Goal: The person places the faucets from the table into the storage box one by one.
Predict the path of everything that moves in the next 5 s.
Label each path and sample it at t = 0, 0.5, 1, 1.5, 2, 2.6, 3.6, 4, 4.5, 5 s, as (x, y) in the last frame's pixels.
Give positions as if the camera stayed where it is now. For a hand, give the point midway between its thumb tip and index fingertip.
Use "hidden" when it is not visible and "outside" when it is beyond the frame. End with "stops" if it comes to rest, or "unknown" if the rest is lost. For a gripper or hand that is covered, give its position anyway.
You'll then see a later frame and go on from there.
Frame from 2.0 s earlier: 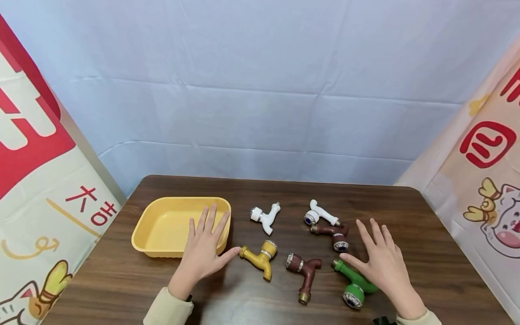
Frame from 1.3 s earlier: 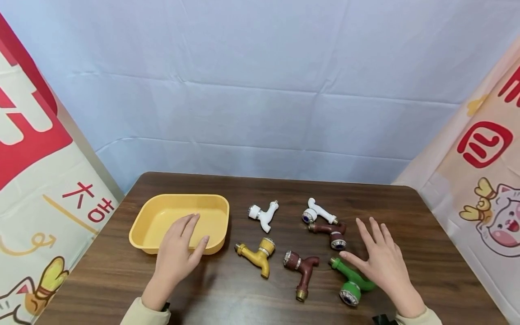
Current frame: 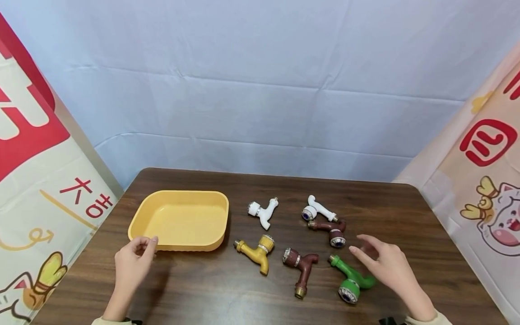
green faucet: (353, 278) (353, 278) (353, 278) (353, 278) (353, 278) (354, 279) (351, 276) (350, 274) (348, 263) (344, 256)
right hand: (358, 242) (361, 251) (365, 262) (369, 272) (369, 278) (368, 284) (369, 273) (369, 271) (367, 262) (364, 255)

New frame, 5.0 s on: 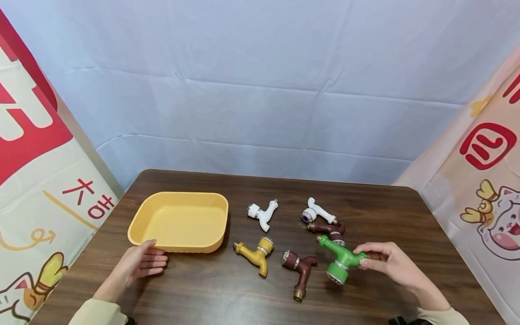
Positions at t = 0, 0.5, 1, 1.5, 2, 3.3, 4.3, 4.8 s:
green faucet: (343, 258) (339, 249) (332, 241) (327, 236) (322, 232) (311, 224) (293, 215) (283, 212)
right hand: (363, 258) (359, 249) (352, 240) (346, 235) (341, 231) (329, 224) (312, 214) (301, 210)

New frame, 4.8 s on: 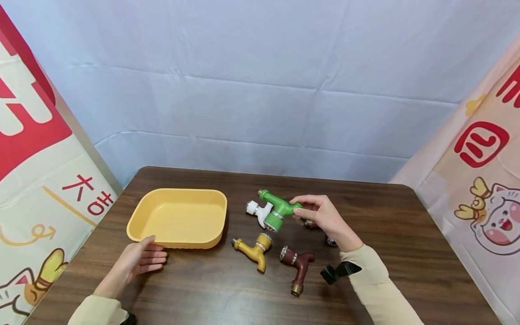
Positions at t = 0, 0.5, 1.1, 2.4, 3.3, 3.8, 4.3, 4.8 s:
green faucet: (280, 209) (269, 207) (253, 203) (226, 198) (213, 198) (208, 202) (202, 204) (195, 206)
right hand: (298, 206) (286, 204) (270, 200) (241, 193) (226, 192) (219, 196) (212, 197) (204, 198)

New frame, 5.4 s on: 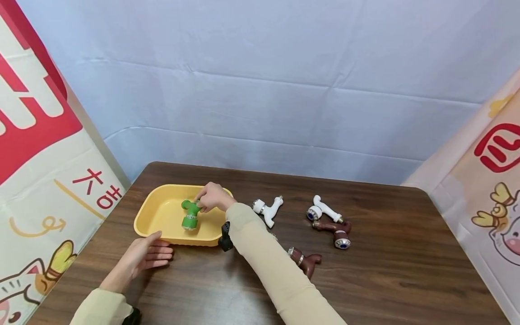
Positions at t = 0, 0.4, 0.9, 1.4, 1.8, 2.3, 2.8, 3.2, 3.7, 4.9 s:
right hand: (203, 203) (200, 207) (201, 205) (203, 207) (203, 208) (203, 209) (204, 211) (208, 213) (211, 216) (234, 226)

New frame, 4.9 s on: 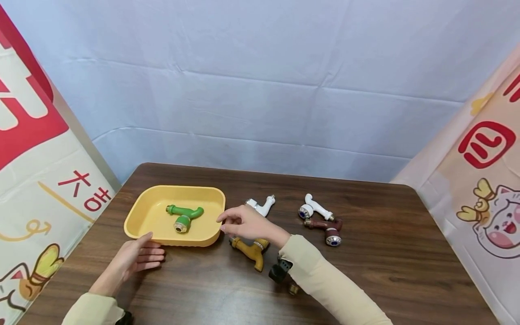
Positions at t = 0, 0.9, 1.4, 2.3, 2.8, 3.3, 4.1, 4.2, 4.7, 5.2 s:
brown faucet with brass end: (294, 285) (294, 285) (294, 285) (294, 285) (294, 285) (298, 264) (298, 263) (298, 262) (298, 254) (294, 249)
right hand: (226, 226) (251, 231) (264, 233) (282, 241) (285, 248) (286, 255) (287, 254) (287, 253) (287, 244) (284, 237)

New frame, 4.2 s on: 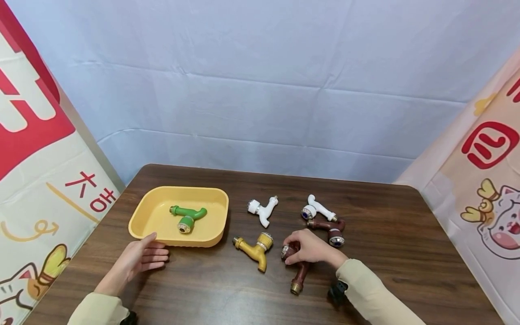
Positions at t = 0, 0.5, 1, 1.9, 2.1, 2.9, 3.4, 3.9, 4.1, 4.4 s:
brown faucet with brass end: (302, 263) (302, 255) (298, 249) (287, 238) (284, 234) (278, 227) (267, 225) (260, 219) (257, 217) (249, 213)
right hand: (290, 254) (290, 245) (288, 237) (279, 225) (276, 221) (270, 215) (261, 211) (254, 208) (251, 207) (246, 205)

